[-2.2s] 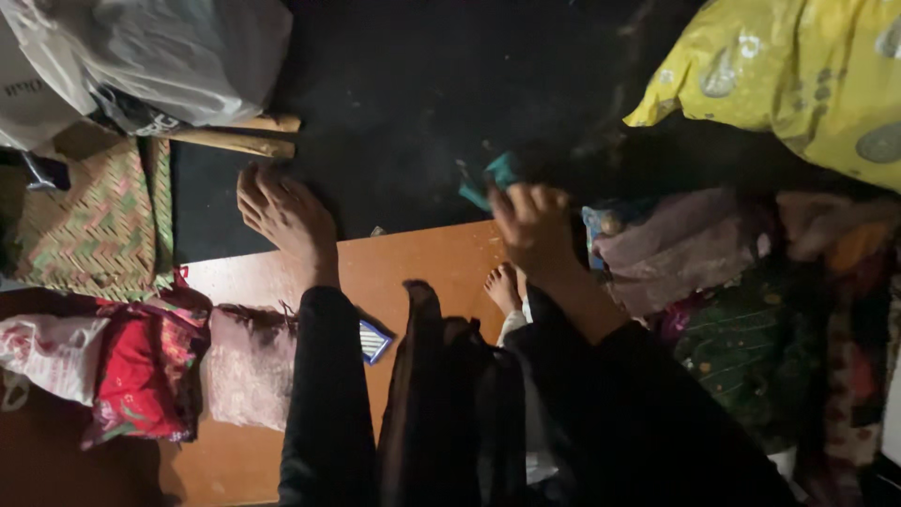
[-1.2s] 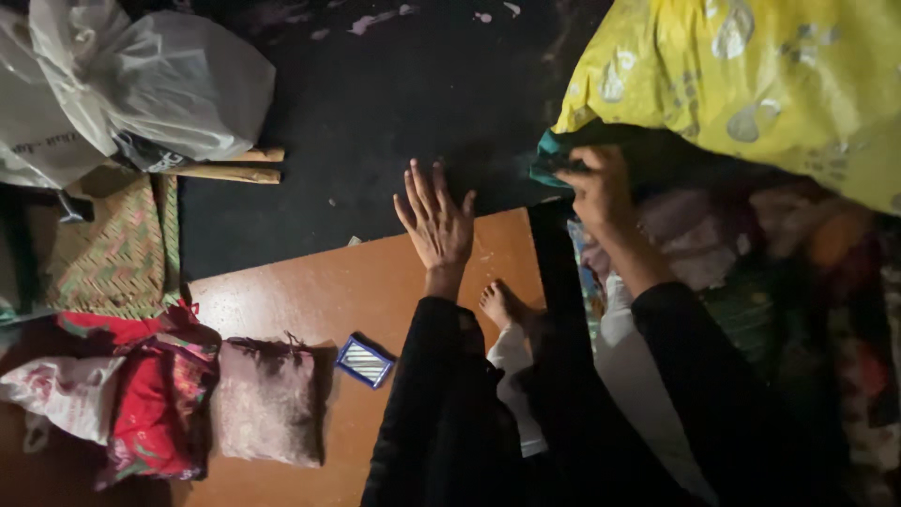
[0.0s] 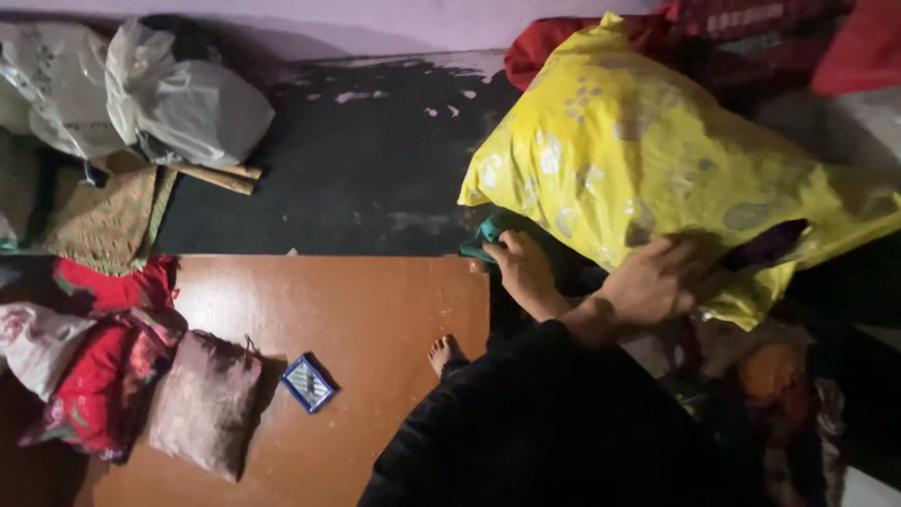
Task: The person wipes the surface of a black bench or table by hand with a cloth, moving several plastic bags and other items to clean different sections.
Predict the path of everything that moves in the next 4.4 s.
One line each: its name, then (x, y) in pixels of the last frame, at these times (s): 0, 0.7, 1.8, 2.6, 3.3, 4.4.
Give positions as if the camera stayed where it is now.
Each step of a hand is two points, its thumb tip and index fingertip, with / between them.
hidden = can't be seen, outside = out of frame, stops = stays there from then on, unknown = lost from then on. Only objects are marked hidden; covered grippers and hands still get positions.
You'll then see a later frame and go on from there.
teal cleaning cloth: (487, 238) (485, 240) (510, 202) (617, 315) (594, 270) (746, 83)
yellow plastic bag of clothes: (655, 169) (631, 95) (521, 73) (384, 109) (292, 174) (288, 177)
red cap: (546, 48) (546, 48) (546, 48) (546, 48) (546, 48) (644, 16)
left hand: (668, 305)/(708, 280) (513, 86)/(523, 44) (489, 132)/(476, 58) (223, 39)/(206, 19) (200, 155)/(193, 153) (207, 156)/(164, 156)
right hand: (500, 256)/(487, 247) (501, 247)/(495, 242) (531, 116)/(520, 131) (648, 286)/(640, 295) (626, 249)/(608, 250) (716, 98)/(757, 64)

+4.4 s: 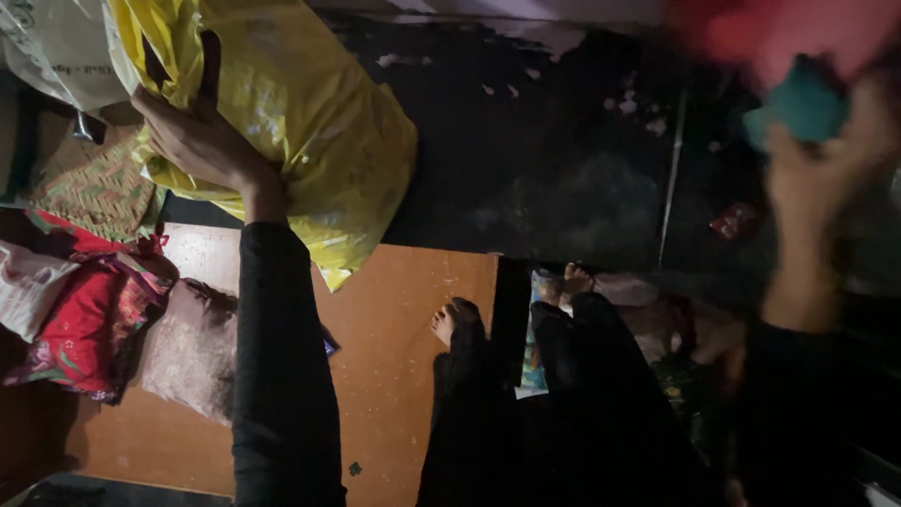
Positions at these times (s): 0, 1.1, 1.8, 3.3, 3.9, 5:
teal cleaning cloth: (800, 107) (797, 202) outside (753, 234) (702, 142) (634, 338)
yellow plastic bag of clothes: (282, 130) (279, 133) (289, 118) (360, 215) stops
red cap: (781, 34) (756, 147) outside hidden hidden hidden
left hand: (190, 95)/(137, 90) (188, 113)/(166, 113) (213, 96)/(177, 101) (580, 340)/(571, 322) (687, 440)/(682, 431) (685, 449)/(678, 445)
right hand: (763, 116)/(819, 90) (800, 200)/(839, 191) outside (792, 234)/(806, 236) (733, 117)/(722, 102) (667, 318)/(644, 322)

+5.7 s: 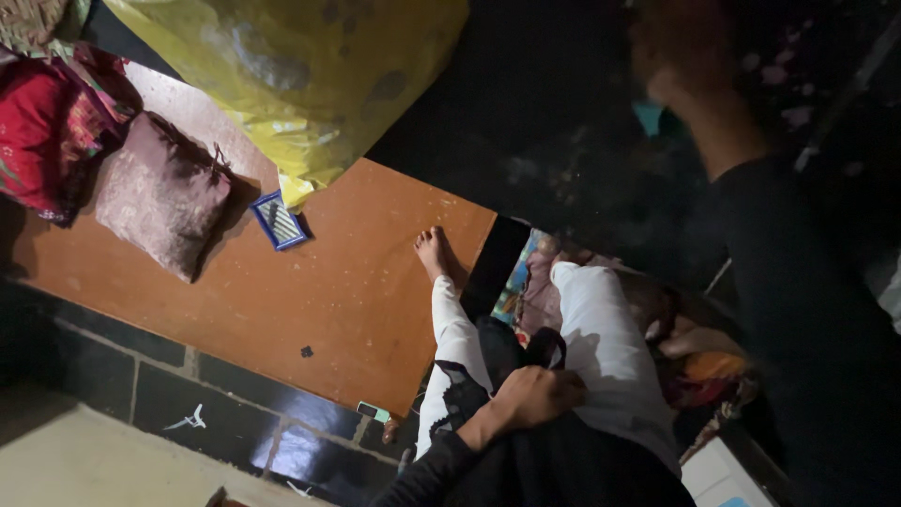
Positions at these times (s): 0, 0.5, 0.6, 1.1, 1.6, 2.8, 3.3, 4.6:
teal cleaning cloth: (653, 113) (491, 246) (505, 284) (597, 165) hidden (546, 161) (599, 14) (725, 277)
left hand: (581, 398)/(581, 391) (576, 396)/(574, 388) (576, 396)/(576, 389) (572, 392)/(572, 386) (561, 384)/(560, 377) (546, 384)/(547, 377) (541, 380)/(544, 372) (578, 392)/(580, 384)
right hand: (631, 44)/(645, 25) (525, 271)/(502, 256) (529, 295)/(514, 284) (634, 187)/(617, 180) outside (628, 176)/(606, 159) (521, 105)/(554, 37) (676, 305)/(689, 280)

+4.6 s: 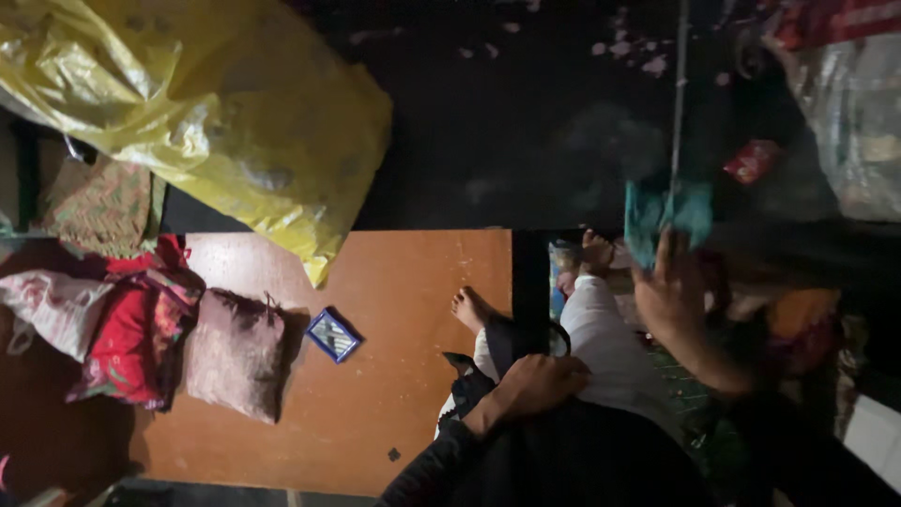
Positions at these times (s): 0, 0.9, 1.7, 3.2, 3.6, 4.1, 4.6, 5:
teal cleaning cloth: (667, 218) (749, 288) (627, 151) (775, 94) (729, 239) (599, 260) (665, 225) (660, 216)
left hand: (583, 382)/(586, 375) (657, 382)/(651, 378) (649, 376)/(651, 372) (640, 370)/(635, 366) (642, 371)/(638, 369) (637, 370)/(634, 363) (641, 375)/(640, 372) (653, 375)/(649, 373)
right hand: (641, 263)/(638, 236) (774, 242)/(767, 244) (653, 202)/(639, 181) (760, 131)/(767, 119) (748, 217)/(753, 221) (626, 244)/(625, 190) (702, 241)/(683, 205) (713, 229)/(694, 215)

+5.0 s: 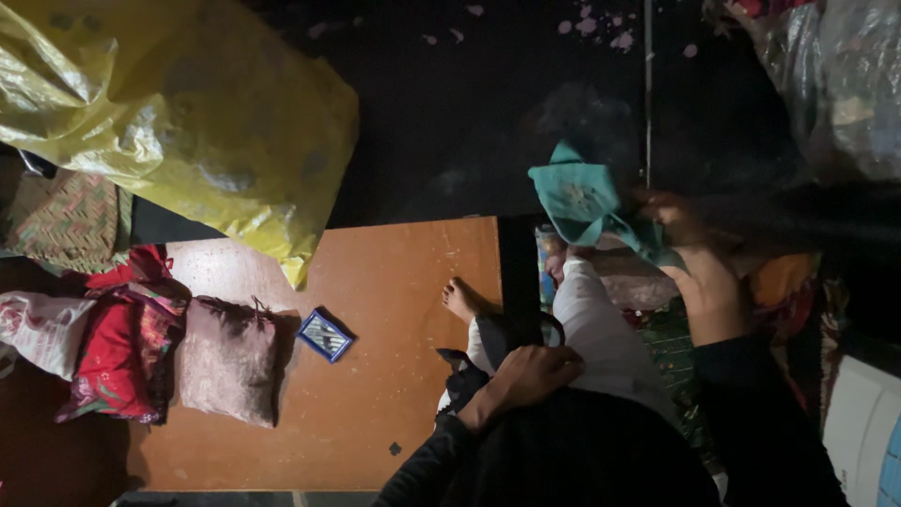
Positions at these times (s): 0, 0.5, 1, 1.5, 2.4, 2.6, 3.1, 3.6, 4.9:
teal cleaning cloth: (588, 204) (575, 194) (587, 186) (563, 176) (597, 105) (604, 90) (613, 161) (454, 258) (583, 168)
small red packet: outside outside outside outside (552, 52) (552, 59) (532, 22) stops
left hand: (577, 367)/(579, 364) (572, 364)/(573, 360) (577, 361)/(577, 357) (579, 356)/(581, 352) (580, 356)/(583, 350) (578, 356)/(581, 350) (577, 364)/(581, 353) (555, 368)/(560, 359) (368, 393)/(388, 382)
right hand: (639, 214)/(622, 201) (601, 210)/(600, 181) (611, 196)/(614, 166) (585, 192)/(581, 175) unknown

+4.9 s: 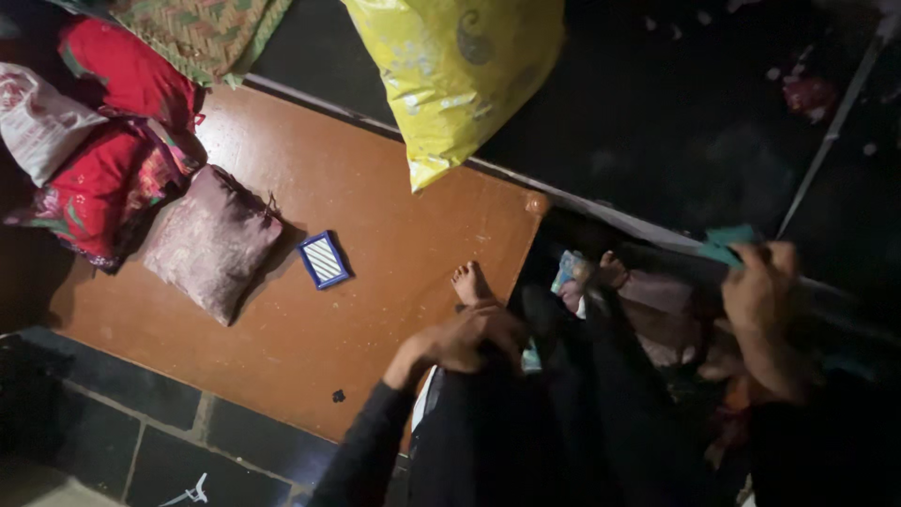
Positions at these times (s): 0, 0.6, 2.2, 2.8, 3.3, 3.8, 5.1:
teal cleaning cloth: (731, 245) (710, 208) (712, 204) (702, 222) (635, 221) outside (602, 169)
yellow plastic bag of clothes: (458, 68) (458, 68) (458, 68) (458, 68) outside outside (511, 112)
left hand: (490, 364)/(521, 363) (451, 360)/(467, 343) (601, 466)/(634, 454) (520, 137)/(505, 68) outside (568, 177)/(595, 139) (494, 204)/(480, 196)
right hand: (743, 267)/(742, 254) (712, 217)/(737, 199) (712, 219)/(744, 195) (715, 214)/(727, 215) (700, 182)/(703, 197) outside (623, 100)/(637, 96)

